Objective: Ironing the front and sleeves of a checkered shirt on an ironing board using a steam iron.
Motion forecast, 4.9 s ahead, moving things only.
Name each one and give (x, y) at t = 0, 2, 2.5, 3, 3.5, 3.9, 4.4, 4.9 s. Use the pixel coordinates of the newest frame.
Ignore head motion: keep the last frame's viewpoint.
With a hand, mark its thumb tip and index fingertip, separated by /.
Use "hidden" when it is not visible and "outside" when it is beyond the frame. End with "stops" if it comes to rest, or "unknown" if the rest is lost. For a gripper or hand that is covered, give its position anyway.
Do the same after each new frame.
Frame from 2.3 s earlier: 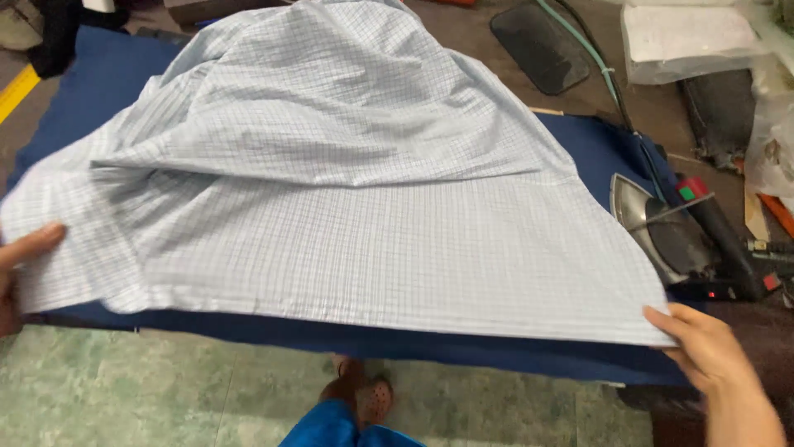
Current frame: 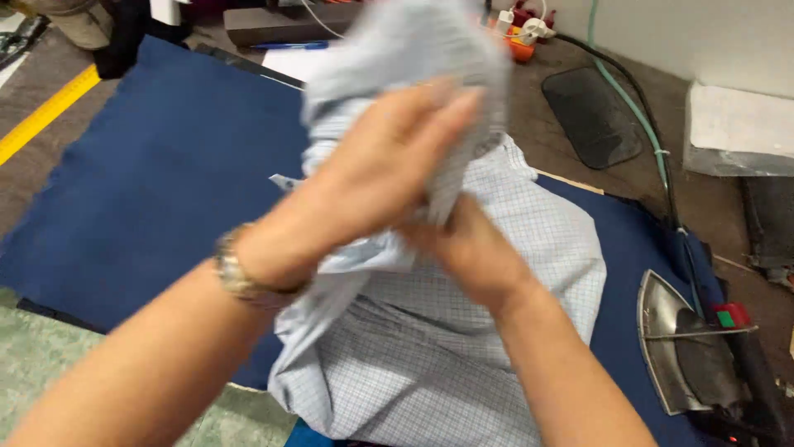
light blue checkered shirt: (428, 261) (430, 226) (339, 251) (331, 244) (376, 235) (380, 238) (361, 242) (368, 252)
left hand: (438, 98)/(456, 87) (150, 427)/(170, 360) (257, 205)/(263, 180) (248, 175)/(238, 185) (312, 142)/(312, 119) (261, 267)/(207, 254) (244, 315)/(231, 308) (250, 317)/(226, 306)
right hand: (416, 228)/(400, 191) outside (500, 192)/(516, 189) (560, 268)/(561, 259) (582, 224)/(607, 221) (544, 341)/(573, 334) (523, 406)/(550, 393) outside

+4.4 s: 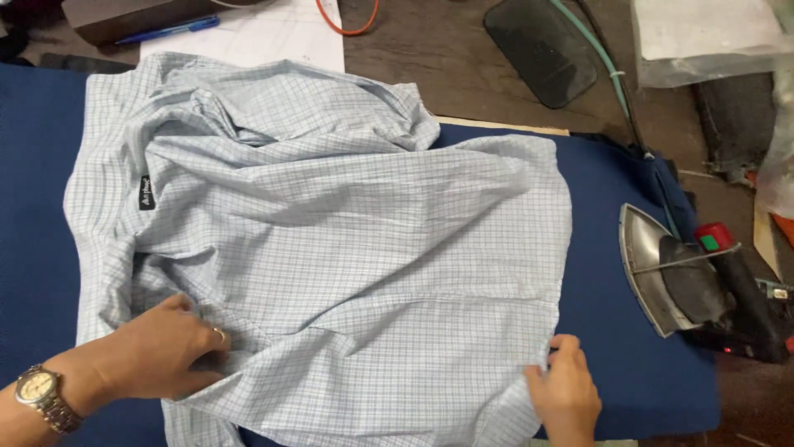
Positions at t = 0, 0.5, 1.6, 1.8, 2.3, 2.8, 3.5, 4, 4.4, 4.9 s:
light blue checkered shirt: (329, 248) (338, 253) (320, 253) (321, 254) (335, 216) (342, 192) (321, 199) (319, 208) (325, 217) (323, 221)
left hand: (219, 376)/(201, 372) (227, 375)/(195, 368) (353, 148)/(344, 65) (328, 135)/(334, 136) (302, 89)/outside (159, 232)/(147, 242) (79, 208)/(61, 196) (183, 246)/(187, 234) (175, 225)/(161, 176) (268, 407)/(280, 374)
right hand: (532, 368)/(554, 347) (556, 417)/(582, 399) (520, 170)/(520, 166) (543, 220)/(538, 214) (562, 178)/(559, 157) (355, 252)/(336, 240) (89, 362)/(141, 372) (413, 218)/(417, 202) (579, 212)/(597, 207) (559, 338)/(567, 352)

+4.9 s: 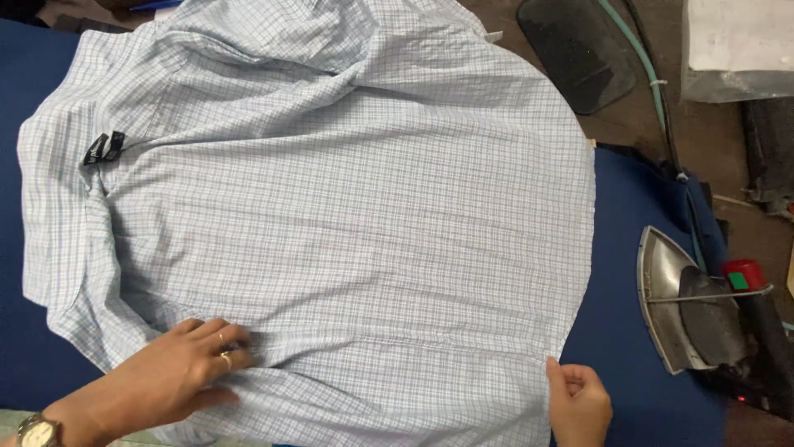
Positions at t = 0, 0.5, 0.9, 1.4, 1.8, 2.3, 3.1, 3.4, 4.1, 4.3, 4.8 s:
light blue checkered shirt: (316, 211) (331, 223) (332, 220) (320, 215) (327, 213) (325, 222) (329, 224) (332, 239) stops
steam iron with hose: (701, 308) (701, 308) (701, 308) (701, 308) (701, 308) (701, 308) (701, 308) (701, 308) (619, 317) (534, 326) (559, 334)
left hand: (236, 397)/(252, 364) (256, 416)/(209, 382) (172, 295)/(176, 277) (207, 219)/(187, 178) (377, 353)/(388, 287) (345, 401)/(349, 385) (386, 440)/(375, 409) (426, 387)/(413, 373) (512, 444)/(508, 416) (440, 404)/(430, 397) (316, 372)/(297, 364)
right hand: (552, 361)/(559, 377) (565, 361)/(579, 371) (584, 282)/(584, 259) (611, 228)/(611, 219) (461, 321)/(474, 280) (556, 371)/(568, 387) (510, 358)/(527, 315) (745, 304)/outside (636, 339)/(614, 309) (544, 365)/(542, 346) (564, 361)/(574, 354)

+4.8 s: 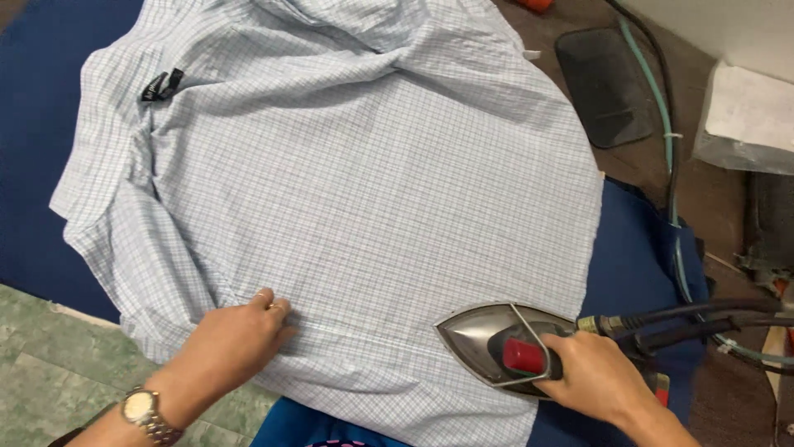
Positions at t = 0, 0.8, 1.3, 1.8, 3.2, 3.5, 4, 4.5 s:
steam iron with hose: (533, 354) (393, 317) (299, 296) (449, 336) (313, 281) (364, 291) (535, 291) (591, 239)
left hand: (292, 331)/(276, 319) (218, 300)/(211, 256) (187, 222)/(181, 193) (280, 241)/(282, 204) (271, 164)/(274, 141) (271, 174)/(267, 144) (424, 230)/(423, 188) (430, 231)/(425, 189)
right hand: (534, 375)/(545, 370) (371, 333)/(396, 322) (277, 311)/(299, 300) (456, 352)/(453, 338) (283, 309)/(303, 298) (349, 309)/(363, 297) (532, 292)/(549, 284) (602, 222)/(618, 220)

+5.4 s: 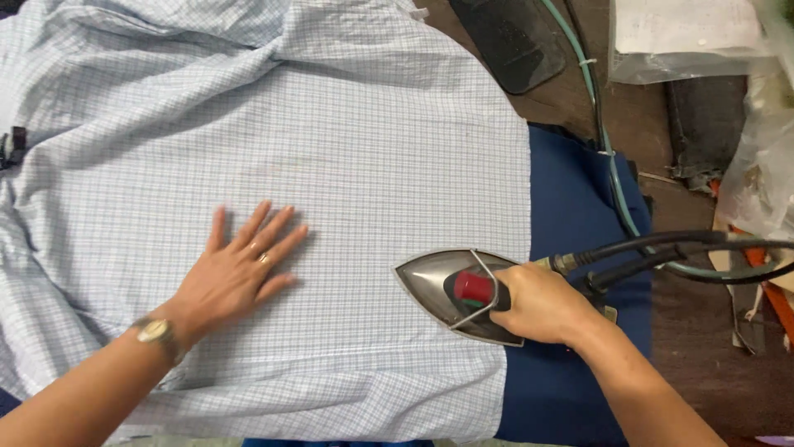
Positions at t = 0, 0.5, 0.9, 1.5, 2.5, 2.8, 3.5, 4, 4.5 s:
light blue checkered shirt: (254, 211) (254, 211) (254, 211) (266, 193) (291, 174) (260, 168) (262, 165) (233, 191) (233, 191)
steam iron with hose: (484, 296) (395, 317) (263, 328) (208, 313) (128, 299) (123, 293) (128, 290) (105, 300) (384, 287)
left hand: (297, 280)/(308, 229) (47, 283)/outside (32, 299)/outside (83, 332)/(33, 349) outside outside outside outside (251, 244)/(254, 192)
right hand: (488, 316)/(496, 308) (403, 335)/(406, 316) (238, 340)/(263, 324) (190, 336)/(212, 317) (101, 319)/(126, 284) (99, 317)/(118, 284) (99, 318)/(119, 292) (70, 331)/(88, 305) (389, 308)/(392, 283)

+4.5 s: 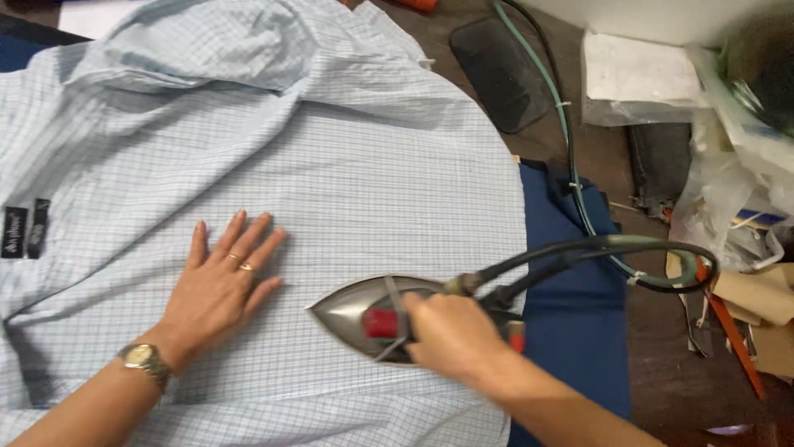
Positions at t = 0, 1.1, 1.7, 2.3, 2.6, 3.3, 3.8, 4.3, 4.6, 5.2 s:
light blue checkered shirt: (254, 223) (254, 223) (254, 223) (281, 212) (288, 209) (309, 203) (304, 211) (255, 214) stops
steam iron with hose: (409, 320) (482, 291) (334, 284) (267, 283) (203, 281) (196, 274) (129, 273) (181, 280) (386, 285) (534, 281)
left hand: (277, 282)/(282, 231) (299, 304)/(308, 254) (118, 254)/(92, 195) (66, 237)/(29, 231) (32, 261)/outside (1, 264)/outside outside unknown
right hand: (416, 340)/(416, 315) (484, 304)/(485, 281) (326, 303)/(331, 271) (254, 299)/(263, 269) (181, 295)/(197, 267) (185, 282)/(196, 260) (106, 273)/(125, 266) (169, 292)/(174, 284) (394, 299)/(389, 284) (543, 286)/(535, 264)

